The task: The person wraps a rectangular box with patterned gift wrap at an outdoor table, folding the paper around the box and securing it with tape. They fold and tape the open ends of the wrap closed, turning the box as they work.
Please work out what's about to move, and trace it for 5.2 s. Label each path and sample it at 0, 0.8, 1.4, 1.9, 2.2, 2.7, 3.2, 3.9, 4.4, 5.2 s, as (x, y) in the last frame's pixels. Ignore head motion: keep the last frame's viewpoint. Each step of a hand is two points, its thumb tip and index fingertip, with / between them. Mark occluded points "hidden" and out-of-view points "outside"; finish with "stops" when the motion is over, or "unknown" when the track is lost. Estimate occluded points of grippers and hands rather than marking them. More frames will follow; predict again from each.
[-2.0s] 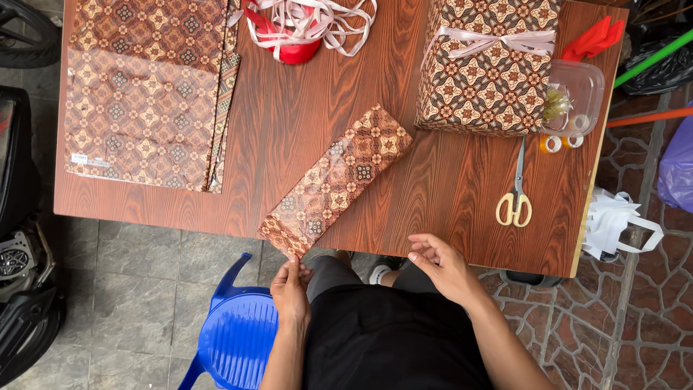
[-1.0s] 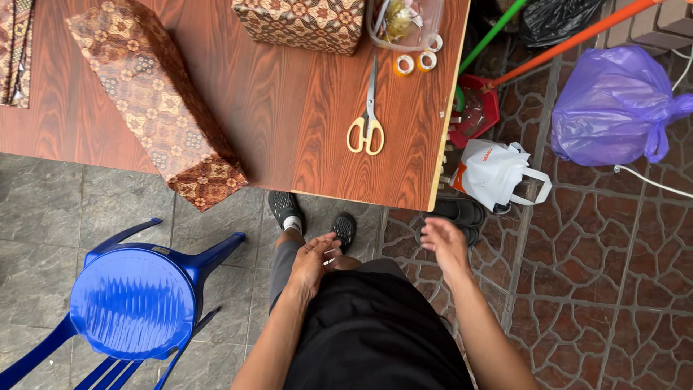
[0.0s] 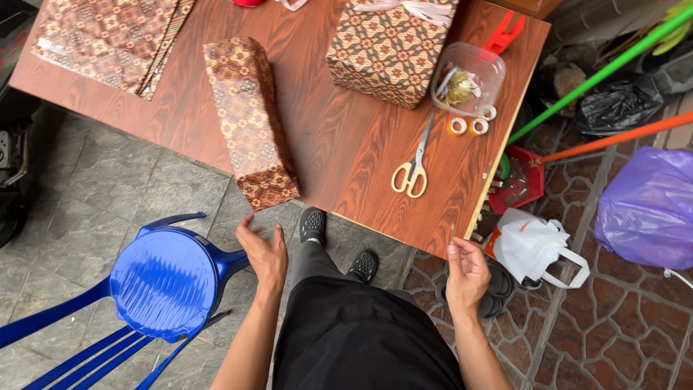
long box wrapped in batik paper: (250, 121) (196, 143) (168, 115) (166, 98) (166, 90) (138, 90) (138, 86) (139, 86) (143, 89) (150, 96)
small piece of clear tape: (452, 232) (232, 79) (227, 63) (194, 118) (168, 108) (130, 68) (141, 62) (143, 59) (146, 60) (159, 76)
left hand: (278, 226)/(256, 217) (143, 136)/(134, 127) (127, 94)/(133, 82) (153, 104)/(156, 96) (153, 94)/(154, 85) (121, 66)/(130, 62) (129, 62)/(142, 58) (129, 62)/(144, 58) (132, 65)/(142, 60) (133, 75)/(138, 69)
right hand: (452, 247)/(455, 240) (230, 136)/(241, 84) (215, 121)/(238, 73) (206, 124)/(210, 113) (177, 108)/(179, 96) (143, 72)/(141, 47) (151, 68)/(147, 49) (153, 67)/(150, 49) (159, 64)/(156, 48) (170, 85)/(178, 35)

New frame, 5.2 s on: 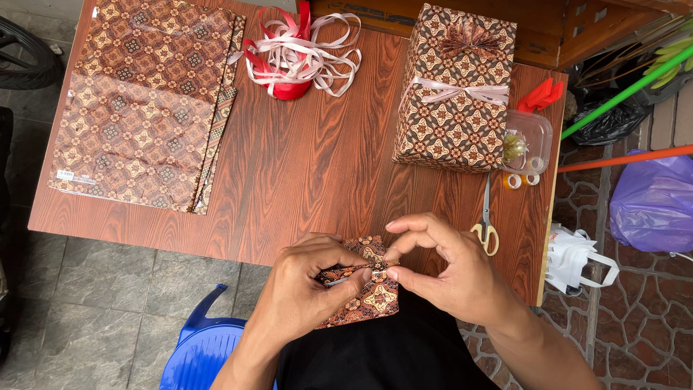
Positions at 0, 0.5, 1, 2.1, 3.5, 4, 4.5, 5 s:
long box wrapped in batik paper: (362, 281) (361, 282) (363, 282) (365, 285) (341, 255) (345, 269) stops
small piece of clear tape: (382, 269) (385, 253) (388, 254) (388, 271) hidden hidden hidden hidden
left hand: (367, 278)/(361, 266) (366, 278)/(360, 268) (366, 277)/(360, 267) (373, 291)/(366, 279) (361, 324)/(371, 306) (357, 293)/(351, 284) (342, 283)/(339, 273) (339, 282)/(338, 272)
right hand: (392, 273)/(390, 227) (408, 257)/(404, 219) (406, 258)/(404, 246) (396, 278)/(395, 278) (388, 306)/(398, 288) (381, 306)/(373, 261) (374, 271)/(364, 259) (364, 269)/(365, 264)

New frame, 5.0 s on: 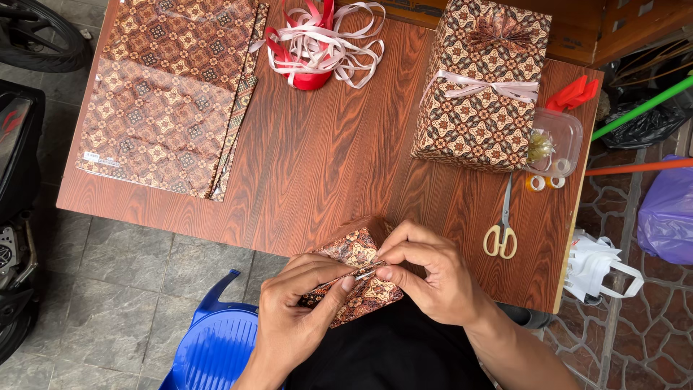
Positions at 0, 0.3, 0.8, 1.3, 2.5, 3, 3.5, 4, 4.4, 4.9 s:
long box wrapped in batik paper: (355, 273) (349, 275) (356, 264) (362, 244) (375, 266) (379, 257) (350, 228) (301, 193) (307, 201) (306, 196)
left hand: (351, 281)/(350, 271) (345, 282)/(344, 269) (320, 280)/(320, 270) (305, 286)/(281, 250) (355, 284)/(365, 268) (365, 298)/(350, 257) (344, 291)/(309, 240) (311, 251)/(324, 251) (310, 274)/(301, 256) (341, 278)/(344, 282)
right hand: (376, 270)/(378, 265) (374, 280)/(370, 258) (389, 254)/(386, 252) (394, 249)/(395, 242) (395, 281)/(396, 265) (405, 266)/(403, 258) (408, 282)/(401, 278) (371, 260)/(376, 235) (367, 257)/(372, 238) (354, 266)/(360, 248)

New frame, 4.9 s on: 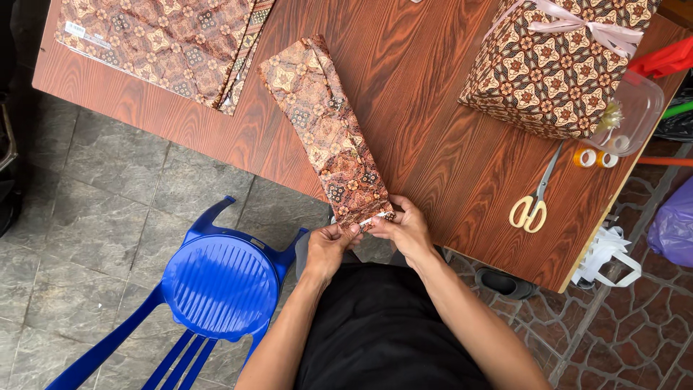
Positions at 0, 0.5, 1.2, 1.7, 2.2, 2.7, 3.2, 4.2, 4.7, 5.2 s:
long box wrapped in batik paper: (327, 132) (332, 128) (291, 111) (291, 111) (291, 111) (291, 111) (291, 111) (291, 111) (291, 111) (339, 125)
small piece of clear tape: hidden hidden hidden hidden (585, 263) (621, 284) (651, 291) (516, 305) (479, 267) (498, 282)
left hand: (357, 226)/(360, 230) (355, 223)/(359, 229) (418, 259)/(419, 258) (523, 284)/(521, 283) (536, 283)/(533, 280) (614, 299)/(597, 283) (633, 305)/(623, 302) (526, 324)/(512, 303) (393, 241)/(370, 235) (392, 230)/(398, 220)
right hand: (375, 215)/(382, 197) (399, 198)/(383, 210) (481, 266)/(468, 254) (591, 267)/(591, 256) (593, 266)/(585, 265) (642, 294)/(631, 292) (658, 298)/(647, 276) (517, 307)/(517, 301) (492, 278)/(488, 269) (499, 273)/(493, 265)

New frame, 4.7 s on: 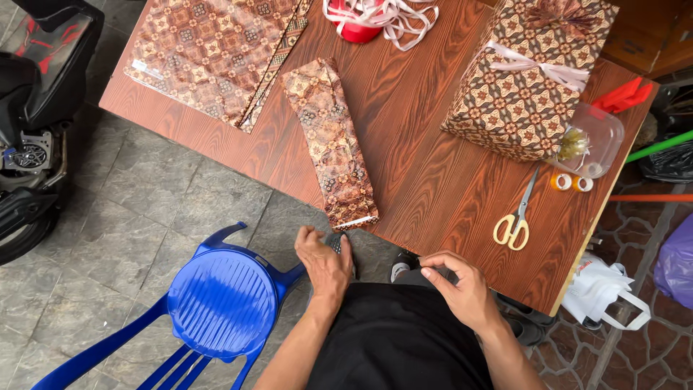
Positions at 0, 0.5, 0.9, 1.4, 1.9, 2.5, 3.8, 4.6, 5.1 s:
long box wrapped in batik paper: (330, 144) (327, 145) (352, 165) (414, 253) (419, 269) (399, 219) (410, 186) (406, 182) (404, 185)
small piece of clear tape: (415, 260) (423, 266) (431, 272) (444, 282) (458, 283) (443, 156) (471, 271) (468, 268) (467, 259)
left hand: (347, 239)/(325, 229) (348, 229)/(354, 221) (369, 245)/(381, 227) (412, 281)/(408, 269) (426, 281)/(421, 269) (411, 281)/(394, 258) (456, 270)/(459, 267) (457, 263)/(458, 259) (458, 263)/(460, 255)
right hand: (425, 270)/(424, 263) (432, 266)/(430, 260) (435, 255)/(431, 253) (459, 294)/(456, 272) (477, 303)/(472, 280) (426, 211)/(423, 202) (478, 280)/(481, 261) (478, 273)/(475, 271) (470, 261)/(466, 261)

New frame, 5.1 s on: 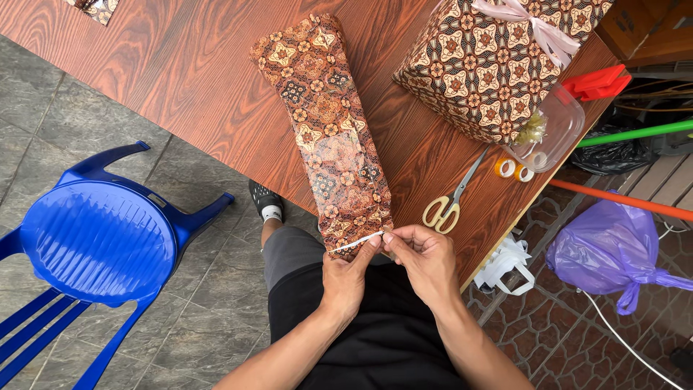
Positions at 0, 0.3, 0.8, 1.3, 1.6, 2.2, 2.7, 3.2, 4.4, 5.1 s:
long box wrapped in batik paper: (326, 135) (324, 138) (323, 140) (321, 139) (322, 140) (321, 139) (321, 140) (317, 143) (329, 159) (329, 164)
small piece of clear tape: (387, 233) (387, 230) (387, 231) (386, 230) (385, 229) (385, 229) (384, 229) (383, 230) (384, 252) (379, 249)
left hand: (375, 239)/(380, 230) (376, 239)/(379, 230) (376, 240)/(378, 234) (373, 238)/(377, 232) (373, 239)/(376, 232) (372, 239)/(374, 232) (373, 239)/(377, 233) (371, 240)/(367, 227) (361, 243)/(353, 219) (358, 244)/(353, 223)
right hand: (389, 237)/(385, 234) (389, 236)/(385, 235) (388, 234)/(386, 237) (389, 238)/(386, 238) (386, 235)/(383, 238) (386, 233)/(383, 236) (385, 230)/(385, 237) (383, 233)/(388, 239) (407, 245)/(404, 231) (388, 265)/(388, 252)

